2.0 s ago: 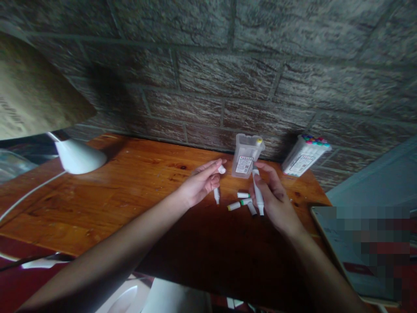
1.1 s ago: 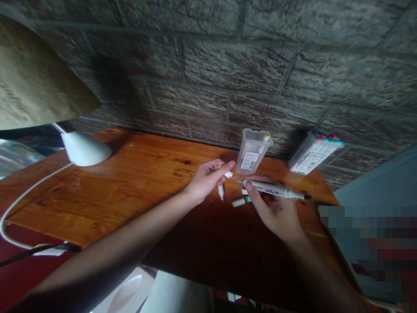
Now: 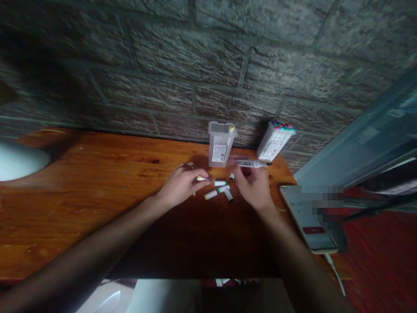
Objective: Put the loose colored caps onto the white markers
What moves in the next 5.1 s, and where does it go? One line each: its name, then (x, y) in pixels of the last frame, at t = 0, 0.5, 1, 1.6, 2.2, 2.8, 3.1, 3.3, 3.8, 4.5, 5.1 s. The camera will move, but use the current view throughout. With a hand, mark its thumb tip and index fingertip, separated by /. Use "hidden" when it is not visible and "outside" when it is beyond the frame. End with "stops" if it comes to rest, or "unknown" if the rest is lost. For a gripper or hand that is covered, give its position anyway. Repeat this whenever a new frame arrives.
white marker with dark tip: (250, 163) (253, 163) (251, 159) (247, 163) (244, 163) (234, 168) (235, 167) (234, 169) (226, 174) (225, 176) (249, 162)
white cap with yellow end: (202, 178) (203, 180) (204, 179) (205, 182) (205, 183) (206, 182) (206, 182) (206, 182) (205, 184) (206, 186) (203, 172)
left hand: (210, 183)/(208, 180) (208, 184)/(210, 181) (209, 183)/(210, 181) (207, 180)/(208, 180) (206, 180)/(207, 179) (208, 182)/(209, 182) (208, 183)/(209, 182) (209, 183)/(209, 182) (210, 186)/(210, 185) (211, 189)/(212, 186) (207, 175)/(208, 174)
right hand: (236, 162)/(231, 160) (241, 159)/(238, 159) (234, 160)/(232, 167) (232, 163)/(229, 169) (230, 165)/(229, 178) (222, 171)/(220, 176) (223, 170)/(220, 173) (223, 171)/(220, 173) (217, 178)/(213, 180) (216, 179)/(213, 184) (240, 157)/(233, 163)

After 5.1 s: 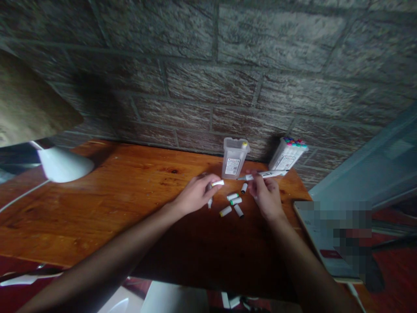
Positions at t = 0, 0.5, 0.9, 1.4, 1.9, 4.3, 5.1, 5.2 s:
white marker with dark tip: (262, 176) (254, 177) (263, 172) (248, 184) (255, 185) (264, 183) (259, 173) (258, 181)
white cap with yellow end: (218, 183) (222, 183) (222, 182) (222, 189) (227, 190) (236, 180) (250, 191) (257, 197)
left hand: (221, 186)/(222, 185) (224, 189)/(226, 184) (224, 188)/(225, 182) (225, 194)/(229, 186) (229, 204)/(231, 196) (215, 172)/(219, 171) (218, 186)/(216, 188) (213, 182)/(209, 184)
right hand: (253, 171)/(246, 176) (242, 177)/(238, 187) (252, 172)/(247, 183) (239, 178)/(235, 192) (243, 183)/(244, 201) (255, 175)/(254, 190) (255, 170)/(257, 182) (254, 173)/(258, 185)

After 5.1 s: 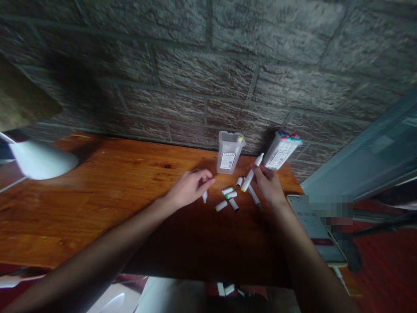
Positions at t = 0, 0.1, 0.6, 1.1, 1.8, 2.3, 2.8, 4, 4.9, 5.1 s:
white marker with dark tip: (255, 168) (253, 176) (254, 186) stops
white cap with yellow end: (246, 185) (252, 191) (260, 201) hidden hidden hidden hidden (265, 200) stops
white marker with orange tip: (205, 194) (205, 194) (198, 191) (212, 187) (224, 197) (228, 196) (229, 193) (215, 177) (225, 194) (226, 193)
left hand: (214, 181)/(211, 183) (209, 177)/(204, 179) (207, 187)/(200, 189) (218, 186)/(216, 188) (224, 190)/(227, 192) (222, 197)/(232, 187) (222, 193)/(231, 186) (215, 172)/(218, 178) (228, 196)/(223, 202) (228, 195)/(223, 202)
right hand: (251, 164)/(252, 176) (249, 167)/(253, 179) (248, 179)/(251, 182) (236, 172)/(237, 189) (230, 175)/(236, 193) (233, 172)/(237, 193) (232, 173)/(234, 194) (222, 183)/(226, 198) (222, 194)/(229, 206) (222, 194)/(229, 206)

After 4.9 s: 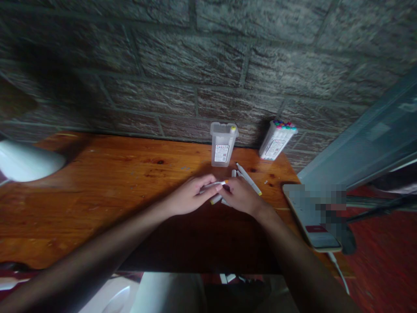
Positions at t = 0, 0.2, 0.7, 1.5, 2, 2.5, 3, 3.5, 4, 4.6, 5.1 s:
white marker with orange tip: (212, 186) (213, 186) (213, 187) (214, 189) (214, 188) (214, 187) (215, 187) (203, 168) (213, 177) (222, 173) (221, 178)
left hand: (221, 188)/(217, 195) (221, 188)/(216, 195) (221, 190)/(216, 196) (222, 194)/(216, 199) (222, 194)/(217, 198) (222, 193)/(218, 197) (222, 193)/(217, 197) (209, 169)/(210, 177) (218, 183)/(220, 181) (220, 186)/(221, 189) (218, 182)/(221, 184)
right hand: (216, 187)/(223, 199) (216, 187)/(224, 199) (216, 188)/(218, 196) (218, 192)/(213, 192) (218, 191)/(214, 192) (218, 190)/(218, 193) (217, 190)/(215, 193) (227, 165)/(222, 166) (216, 176)/(213, 173) (227, 164)/(225, 169) (224, 167)/(219, 172)

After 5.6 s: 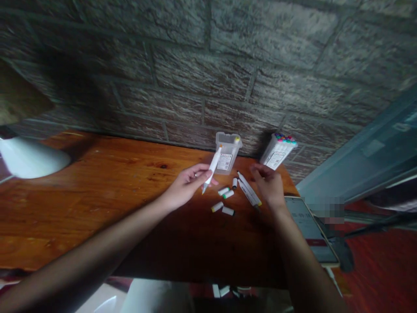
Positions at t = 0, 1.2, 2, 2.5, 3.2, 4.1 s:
white marker with orange tip: (212, 170) (217, 181) (221, 179) (208, 168) (240, 159) (239, 160)
white cap with orange-yellow end: (217, 207) (240, 168) (237, 169) (229, 172) (246, 181) hidden
left hand: (213, 174)/(215, 175) (218, 191)/(220, 188) (217, 188)/(220, 180) (200, 175)/(214, 164) (151, 140)/(206, 149) (215, 183)/(203, 194)
right hand: (248, 167)/(247, 167) (245, 167)/(241, 160) (239, 170)/(237, 165) (236, 173)/(234, 173) (243, 167)/(238, 171) (246, 163)/(241, 177)

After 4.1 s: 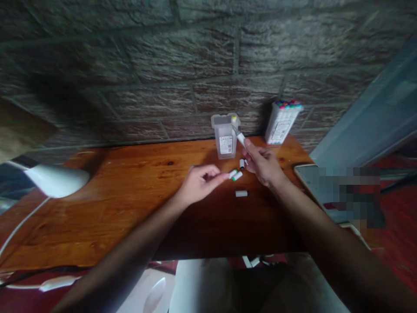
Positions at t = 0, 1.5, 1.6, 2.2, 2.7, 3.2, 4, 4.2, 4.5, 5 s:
white marker with orange tip: (242, 141) (249, 142) (225, 155) (210, 161) (211, 160) (210, 158) (206, 160) (201, 153) (204, 154) (206, 154)
white cap with orange-yellow end: hidden (253, 164) (249, 166) (227, 175) (227, 173) (224, 169) (243, 151) (231, 163) (224, 167) (219, 167)
left hand: (223, 168)/(214, 182) (208, 157)/(211, 164) (212, 158)/(215, 160) (199, 145)/(203, 154) (202, 148)/(207, 154) (200, 146)/(206, 148) (202, 148)/(204, 152) (196, 144)/(199, 147) (198, 146)/(202, 147) (214, 160)/(217, 156)
right hand: (250, 141)/(248, 158) (249, 149)/(245, 146) (234, 163)/(228, 160) (254, 163)/(256, 166) (232, 166)/(231, 174) (220, 167)/(229, 184) (241, 155)/(239, 152) (232, 166)/(230, 163) (227, 172)/(223, 166) (221, 173)/(227, 174)

